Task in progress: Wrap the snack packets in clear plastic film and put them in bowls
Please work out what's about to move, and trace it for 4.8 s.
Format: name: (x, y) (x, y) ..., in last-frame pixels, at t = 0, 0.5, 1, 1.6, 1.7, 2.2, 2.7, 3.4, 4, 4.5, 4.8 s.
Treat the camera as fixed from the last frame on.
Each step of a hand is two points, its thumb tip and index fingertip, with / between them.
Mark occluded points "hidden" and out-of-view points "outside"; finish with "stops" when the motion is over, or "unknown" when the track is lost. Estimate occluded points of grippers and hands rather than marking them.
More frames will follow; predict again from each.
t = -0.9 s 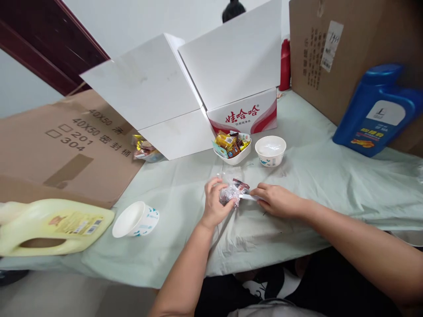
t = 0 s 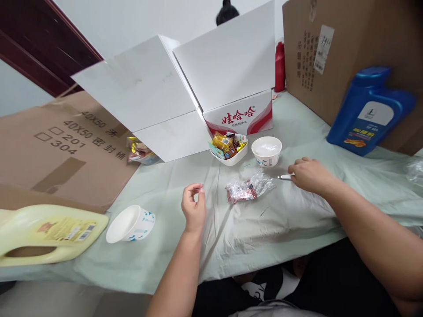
red-brown snack packets: (243, 191) (241, 192) (252, 190) (247, 192) (246, 195) (249, 205) (241, 206) (208, 181) (225, 152) (235, 135) (236, 133)
clear plastic film: (250, 188) (237, 192) (238, 199) (249, 214) (248, 217) (249, 207) stops
white utility knife: (291, 177) (309, 177) stops
left hand: (204, 190)/(203, 185) (215, 190)/(214, 189) (218, 199)/(216, 197) (242, 207)/(245, 202) (245, 208)/(244, 192) (246, 211)/(248, 201) (230, 206)/(240, 196) (217, 180)/(216, 170) (247, 137)/(243, 130) (238, 123)/(234, 121) (235, 122)/(234, 118)
right hand: (288, 174)/(285, 175) (262, 184)/(260, 186) (262, 181)/(258, 178) (255, 199)/(244, 189) (252, 206)/(240, 187) (250, 219)/(240, 185) (250, 201)/(241, 195) (247, 219)/(240, 190) (246, 219)/(240, 194) stops

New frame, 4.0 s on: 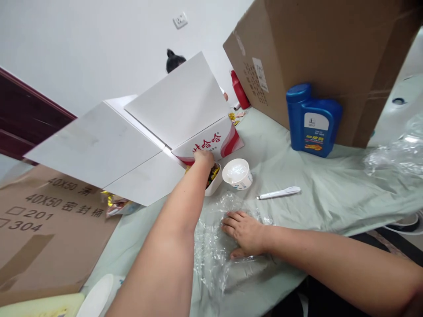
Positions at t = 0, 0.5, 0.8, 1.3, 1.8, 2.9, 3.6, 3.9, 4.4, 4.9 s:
red-brown snack packets: (198, 185) (208, 164) stops
clear plastic film: (225, 238) (225, 238) (225, 238) (224, 247) (220, 252) (218, 231) (218, 237) (228, 234) (227, 232) (221, 237)
left hand: (219, 163)/(215, 156) (205, 153)/(203, 151) (197, 156)/(198, 151) (210, 277)/(210, 267) (185, 273)/(190, 269) (194, 239)/(193, 234) (187, 242)/(184, 233) (229, 260)/(226, 233) (214, 257)/(208, 230) (204, 270)/(208, 272)
right hand: (230, 259)/(221, 228) (230, 258)/(222, 230) (231, 257)/(222, 231) (235, 237)/(233, 224) (248, 268)/(237, 240) (243, 209)/(242, 195) (260, 213)/(255, 206) (261, 200)/(258, 194) (260, 244)/(241, 214) (265, 236)/(262, 238)

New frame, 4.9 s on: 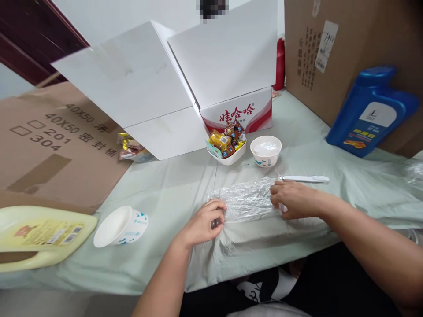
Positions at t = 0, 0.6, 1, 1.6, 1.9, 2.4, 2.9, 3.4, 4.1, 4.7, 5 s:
clear plastic film: (246, 200) (246, 196) (249, 199) (255, 215) (254, 216) (254, 218) (254, 220) (241, 209) (249, 207) (252, 206) (242, 207)
left hand: (219, 224)/(223, 226) (215, 197)/(216, 197) (212, 195)/(211, 193) (258, 246)/(262, 219) (260, 259)/(269, 236) (256, 255)/(266, 235) (245, 232)/(250, 227) (237, 213)/(236, 213) (240, 222)/(247, 219) (245, 220)/(249, 218) (234, 209)/(237, 209)
right hand: (284, 210)/(280, 211) (276, 183)/(276, 186) (279, 190)/(276, 185) (279, 223)/(259, 219) (260, 190)/(252, 199) (243, 196)/(239, 198) (244, 193)/(237, 194) (256, 230)/(247, 222) (248, 198)/(250, 200) (255, 192)/(254, 192) (252, 214)/(248, 216)

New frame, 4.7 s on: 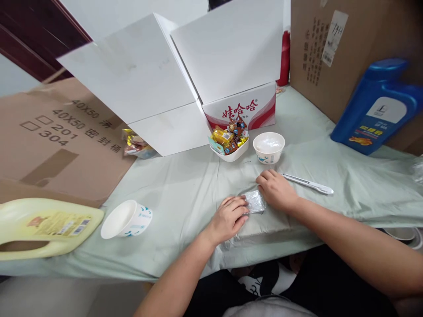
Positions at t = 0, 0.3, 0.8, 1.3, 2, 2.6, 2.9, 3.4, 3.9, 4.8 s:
clear plastic film: (254, 202) (244, 203) hidden hidden hidden hidden hidden hidden hidden hidden
white paper bowl with teal print: (269, 147) (269, 147) (268, 146) (300, 123) (284, 94) stops
white square bowl of snacks: (229, 143) (229, 143) (229, 143) (229, 143) (227, 145) (230, 145) (259, 143) (301, 110) (297, 105) (297, 105)
left hand: (247, 216)/(251, 214) (236, 205)/(240, 205) (233, 205)/(237, 202) (233, 207)/(238, 201) (232, 207)/(237, 202) (233, 206)/(237, 202) (233, 207)/(238, 202) (233, 207)/(238, 202) (237, 209)/(239, 202) (150, 159)/(149, 153)
right hand: (257, 189)/(256, 188) (254, 210)/(250, 212) (260, 156)/(263, 151) (306, 130)/(304, 128) (241, 149)/(241, 146) (239, 153)/(241, 150) (273, 148)/(276, 147) (302, 119)/(307, 112) (254, 139)/(254, 133) (202, 192)/(200, 195)

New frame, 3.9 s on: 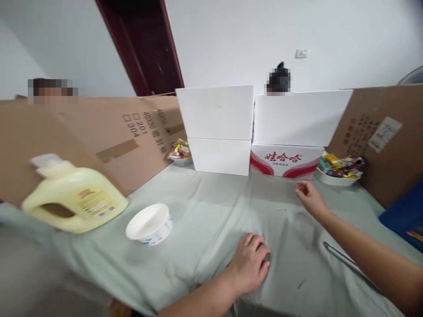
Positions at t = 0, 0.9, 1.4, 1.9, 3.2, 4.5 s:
clear round bowl of snacks: (182, 154) (180, 153) (183, 162) (188, 173) (218, 189) (218, 189)
white paper bowl with teal print: (150, 225) (150, 225) (150, 225) (150, 225) (162, 228) (275, 197)
left hand: (268, 263)/(270, 254) (187, 170)/(186, 164) unknown
right hand: (294, 189)/(294, 183) (231, 224)/(228, 227) (231, 224)/(228, 226) (231, 223)/(227, 224) outside/(234, 292) outside

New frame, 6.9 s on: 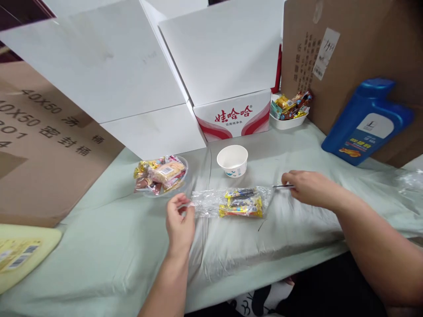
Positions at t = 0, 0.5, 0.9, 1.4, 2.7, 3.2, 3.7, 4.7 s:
white utility knife: (290, 187) (320, 189) stops
yellow and black snack packets: (241, 203) (239, 203) (244, 209) (237, 210) (224, 151) (233, 159) stops
clear plastic film: (230, 203) (231, 207) (239, 231) (231, 237) (231, 237) (231, 237) (239, 212) (239, 205)
left hand: (191, 203)/(184, 195) (220, 226)/(227, 228) (220, 226)/(224, 226) (229, 221)/(232, 203) (224, 167)/(221, 155) (243, 185)/(238, 186) (208, 204)/(209, 203) (202, 208)/(201, 216)
right hand: (294, 186)/(285, 186) (263, 217)/(254, 221) (268, 210)/(274, 210) (244, 222)/(236, 200) (248, 241)/(236, 202) (247, 241)/(240, 198) (259, 204)/(256, 186) (274, 200)/(266, 193)

